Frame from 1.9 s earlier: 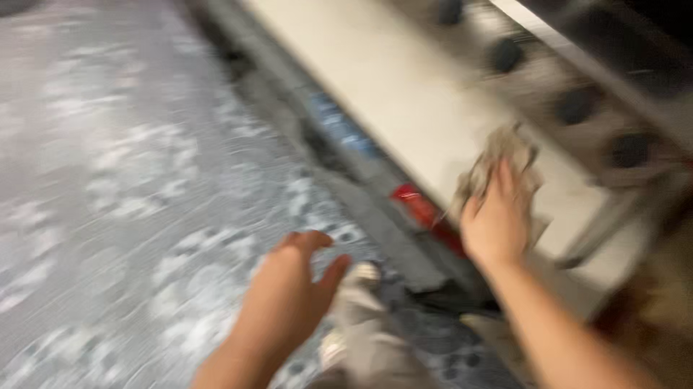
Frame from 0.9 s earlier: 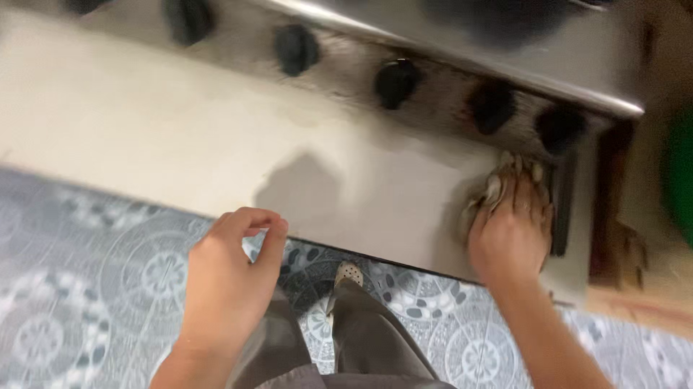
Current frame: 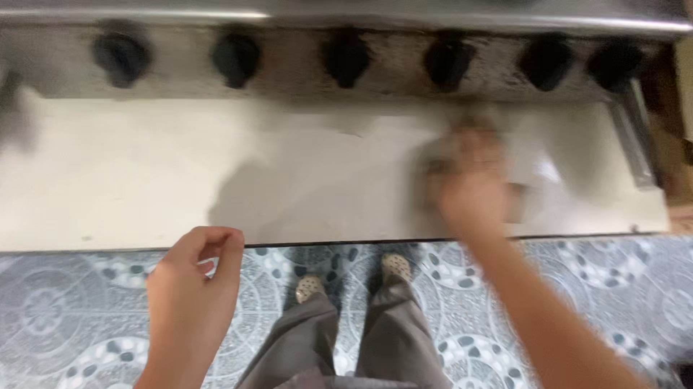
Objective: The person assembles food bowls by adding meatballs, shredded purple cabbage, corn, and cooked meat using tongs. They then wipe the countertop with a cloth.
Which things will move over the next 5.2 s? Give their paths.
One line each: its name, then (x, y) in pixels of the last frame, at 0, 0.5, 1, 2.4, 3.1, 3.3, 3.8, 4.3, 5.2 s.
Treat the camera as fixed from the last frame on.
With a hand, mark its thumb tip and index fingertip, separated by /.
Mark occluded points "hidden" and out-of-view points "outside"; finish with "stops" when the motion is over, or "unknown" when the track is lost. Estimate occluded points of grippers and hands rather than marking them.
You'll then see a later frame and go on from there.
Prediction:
beige-grey cleaning cloth: (474, 168) (533, 147) (239, 134) (382, 153) (205, 70) outside outside (586, 17) (554, 19)
left hand: (239, 239)/(237, 239) (251, 246)/(250, 249) (181, 285)/(180, 282) (186, 295)/(191, 290) (138, 293)/(144, 286) (157, 281)/(162, 277) (208, 270)/(206, 270) (261, 232)/(260, 235) (368, 198)/(362, 202)
right hand: (440, 165)/(456, 121) (513, 144)/(529, 116) (205, 154)/(209, 102) (373, 190)/(370, 145) (222, 60)/(194, 5) outside (219, 20)/outside (596, 32)/outside (566, 25)/outside

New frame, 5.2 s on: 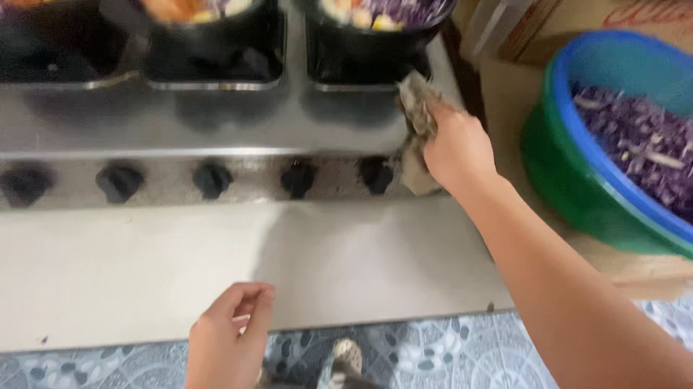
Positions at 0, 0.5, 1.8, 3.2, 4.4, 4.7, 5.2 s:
beige-grey cleaning cloth: (419, 132) (319, 124) (210, 145) (202, 155) (65, 228) (45, 207) (164, 236)
left hand: (270, 288)/(268, 291) (247, 275)/(246, 278) (140, 275)/(147, 281) (115, 187)/(164, 203) (34, 229)/(40, 213) (48, 192)/(72, 191) (135, 230)/(177, 226)
right hand: (427, 137)/(419, 104) (316, 143)/(300, 110) (215, 125)/(210, 86) (224, 97)/(237, 87) (62, 233)/(69, 220) (48, 215)/(34, 185) (151, 259)/(138, 215)

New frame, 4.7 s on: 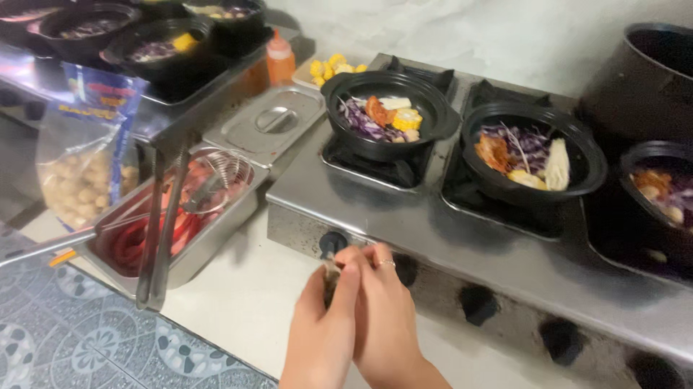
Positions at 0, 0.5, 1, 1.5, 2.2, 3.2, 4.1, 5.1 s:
beige-grey cleaning cloth: (334, 281) (405, 343) (586, 290) (539, 298) outside (654, 319) (323, 181) (370, 370)
left hand: (342, 271)/(341, 267) (377, 322)/(401, 328) (519, 378)/(494, 293) outside/(491, 305) (482, 386)/(489, 308) (389, 378)/(362, 323) outside/(311, 363) outside
right hand: (339, 293)/(340, 265) (403, 370)/(402, 322) (591, 313)/(590, 280) (564, 327)/(563, 313) outside (641, 326)/(664, 320) (322, 196)/(315, 179) outside/(352, 348)

